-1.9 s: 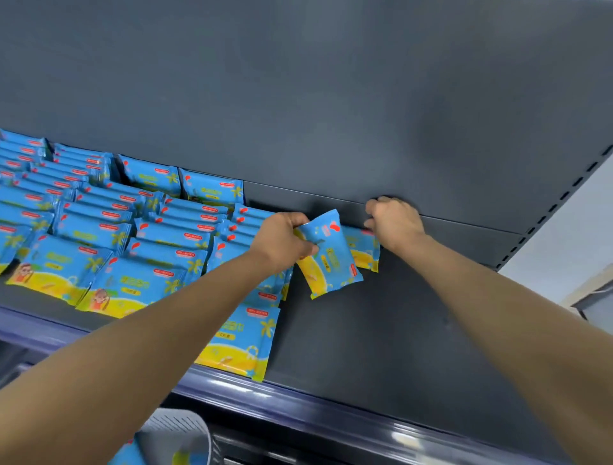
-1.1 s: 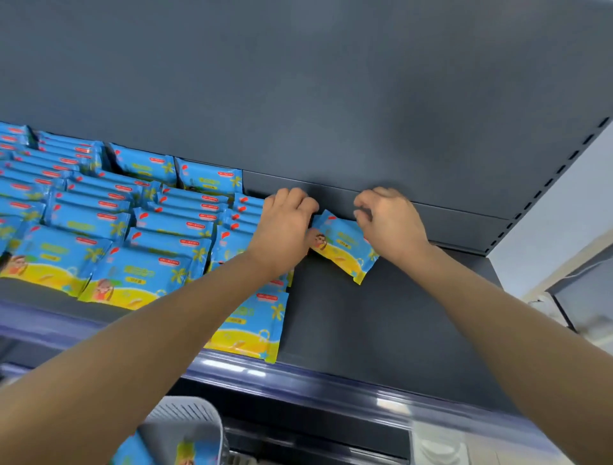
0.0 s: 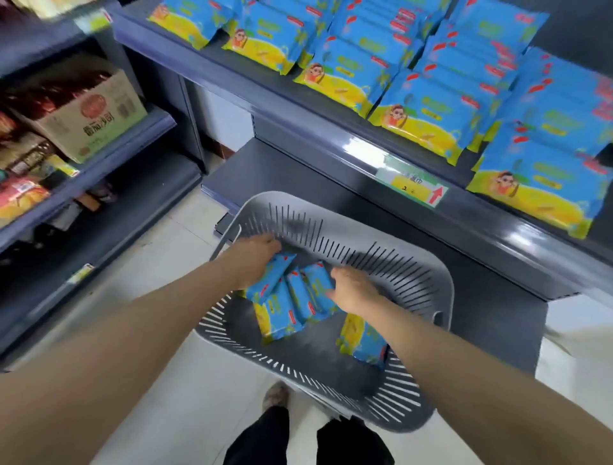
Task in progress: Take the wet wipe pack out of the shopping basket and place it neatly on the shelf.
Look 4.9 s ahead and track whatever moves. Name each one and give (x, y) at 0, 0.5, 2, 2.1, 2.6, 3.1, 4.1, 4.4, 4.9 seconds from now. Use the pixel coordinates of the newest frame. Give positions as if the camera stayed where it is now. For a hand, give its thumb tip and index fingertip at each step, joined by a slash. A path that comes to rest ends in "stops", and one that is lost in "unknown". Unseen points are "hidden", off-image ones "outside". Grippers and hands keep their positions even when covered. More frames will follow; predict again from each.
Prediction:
blue and yellow wet wipe pack: (268, 277) (267, 286) outside outside outside outside stops
blue and yellow wet wipe pack: (321, 289) (321, 289) outside outside outside outside stops
left hand: (266, 261)/(277, 248) (273, 276)/(288, 268) outside outside outside outside (349, 228)/(383, 179) (275, 289)/(303, 261) (270, 288)/(294, 279)
right hand: (327, 290)/(335, 279) (326, 302)/(333, 291) outside outside outside outside (420, 250)/(456, 195) (340, 288)/(354, 264) (296, 305)/(312, 289)

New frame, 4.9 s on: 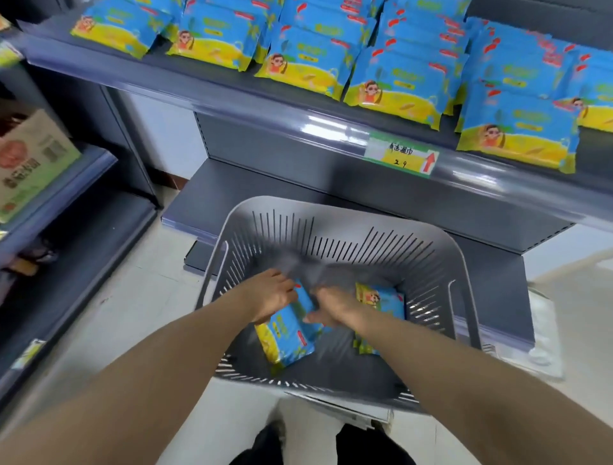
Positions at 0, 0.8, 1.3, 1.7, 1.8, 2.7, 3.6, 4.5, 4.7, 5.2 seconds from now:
blue and yellow wet wipe pack: (284, 336) (279, 341) (321, 284) (475, 210) (571, 184) outside outside stops
blue and yellow wet wipe pack: (308, 309) (328, 286) (375, 249) (574, 134) outside outside outside outside stops
left hand: (272, 305)/(294, 289) (259, 331)/(281, 302) (298, 265)/(303, 255) (432, 188)/(437, 166) (511, 164)/(520, 133) outside (577, 78)/outside (360, 235)/(387, 218) (325, 262)/(351, 245) (323, 269)/(340, 255)
right hand: (304, 317)/(314, 296) (355, 290)/(342, 278) (415, 300)/(400, 268) outside/(587, 163) outside outside outside (464, 263)/(475, 232) (416, 285)/(421, 263) (386, 312)/(402, 304)

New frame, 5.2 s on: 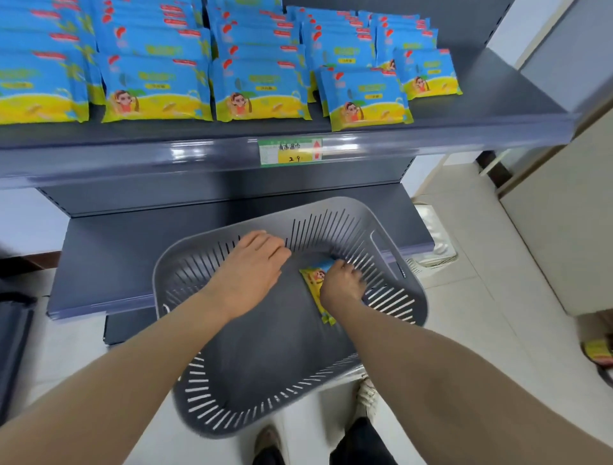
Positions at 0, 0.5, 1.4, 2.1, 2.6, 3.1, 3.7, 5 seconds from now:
blue and yellow wet wipe pack: (323, 285) (323, 284) (330, 230) (359, 217) (370, 165) (492, 43) (440, 50) (456, 53)
blue and yellow wet wipe pack: hidden hidden (332, 292) (331, 297) (348, 253) (465, 107) (478, 67) (449, 80)
left hand: (271, 278)/(280, 258) (274, 283)/(288, 267) (287, 290)/(301, 280) (320, 279)/(339, 268) (332, 240)/(333, 227) (432, 105)/(429, 84) (460, 66)/(447, 55) (378, 74)/(379, 31)
right hand: (335, 281)/(343, 268) (333, 289)/(353, 274) (346, 243)/(345, 222) (368, 222)/(368, 204) (390, 179)/(390, 154) (516, 45)/(506, 9) (443, 58)/(465, 38) (427, 19)/(411, 14)

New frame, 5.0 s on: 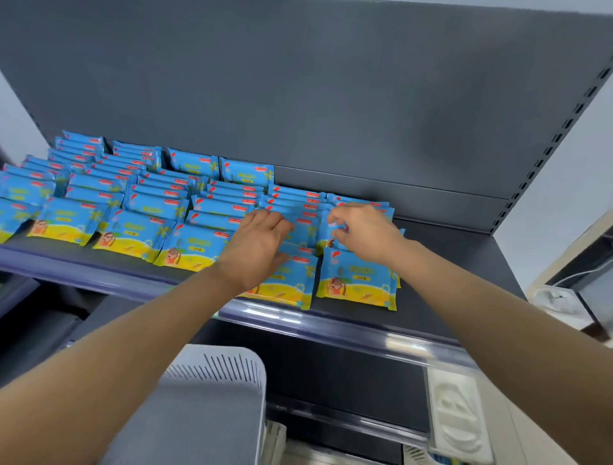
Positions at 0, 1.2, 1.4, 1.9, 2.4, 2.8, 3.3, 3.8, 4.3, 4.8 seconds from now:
row of blue wet wipe packs: (40, 177) (40, 177) (40, 177) (40, 177) (28, 182) (42, 177) (50, 175) (52, 164) stops
left hand: (280, 261)/(284, 231) outside outside outside outside/(11, 184) outside/(9, 169) (4, 197)/(21, 158) (19, 180)/(22, 136) (30, 181)/(24, 134) (26, 181)/(17, 131)
right hand: (335, 227)/(329, 218) outside outside (3, 185)/(27, 158) (27, 174)/(53, 149) (45, 167)/(75, 143) (53, 165)/(75, 155) (55, 138)/(77, 133) (43, 148)/(75, 153) (63, 167)/(83, 158)

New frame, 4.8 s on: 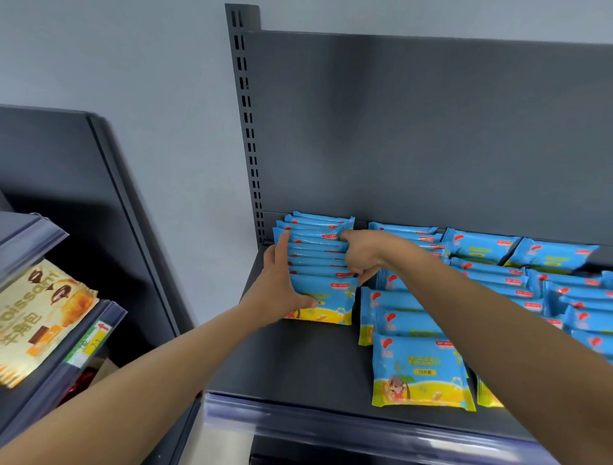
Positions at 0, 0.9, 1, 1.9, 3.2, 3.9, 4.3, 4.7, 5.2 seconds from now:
left hand: (318, 300)/(287, 229) (320, 299)/(293, 231) (321, 299)/(297, 235) (322, 294)/(297, 238) (317, 244)/(303, 225) (309, 238)/(298, 221) (308, 305)/(290, 237) (303, 297)/(290, 245) (314, 293)/(299, 226)
right hand: (351, 272)/(344, 250) (344, 231)/(347, 219) (351, 233)/(349, 222) (323, 234)/(340, 228) (346, 209)/(339, 220) (315, 275)/(319, 230) (327, 252)/(339, 227) (345, 243)/(345, 241) (371, 227)/(365, 221)

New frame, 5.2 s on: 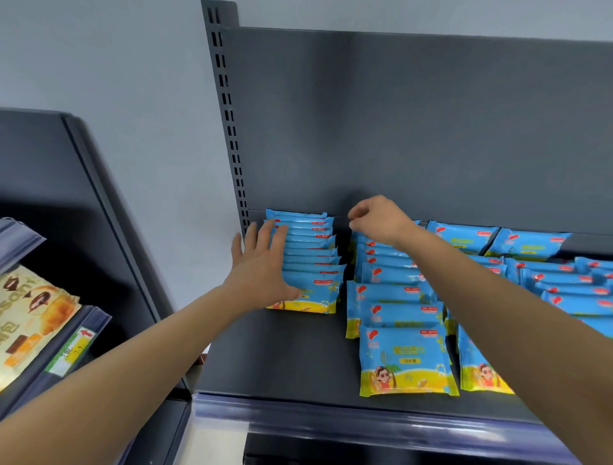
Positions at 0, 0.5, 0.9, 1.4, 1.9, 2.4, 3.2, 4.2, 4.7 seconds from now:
row of blue wet wipe packs: (397, 299) (402, 303) (400, 280) (390, 269) (389, 269) (388, 269) (388, 268) (396, 270) (392, 265)
left hand: (301, 288)/(283, 223) (398, 369)/(386, 283) (399, 318)/(380, 269) (389, 308)/(390, 244) (395, 306)/(382, 239) (397, 303)/(380, 237) (396, 302)/(381, 237) (384, 320)/(378, 273) (452, 337)/(443, 289)
right hand: (355, 221)/(349, 216) (400, 258)/(392, 233) (405, 239)/(402, 222) (405, 231)/(400, 218) (413, 228)/(418, 239) (410, 226)/(402, 227) (398, 223)/(390, 217) (416, 223)/(407, 221) (483, 251)/(473, 240)

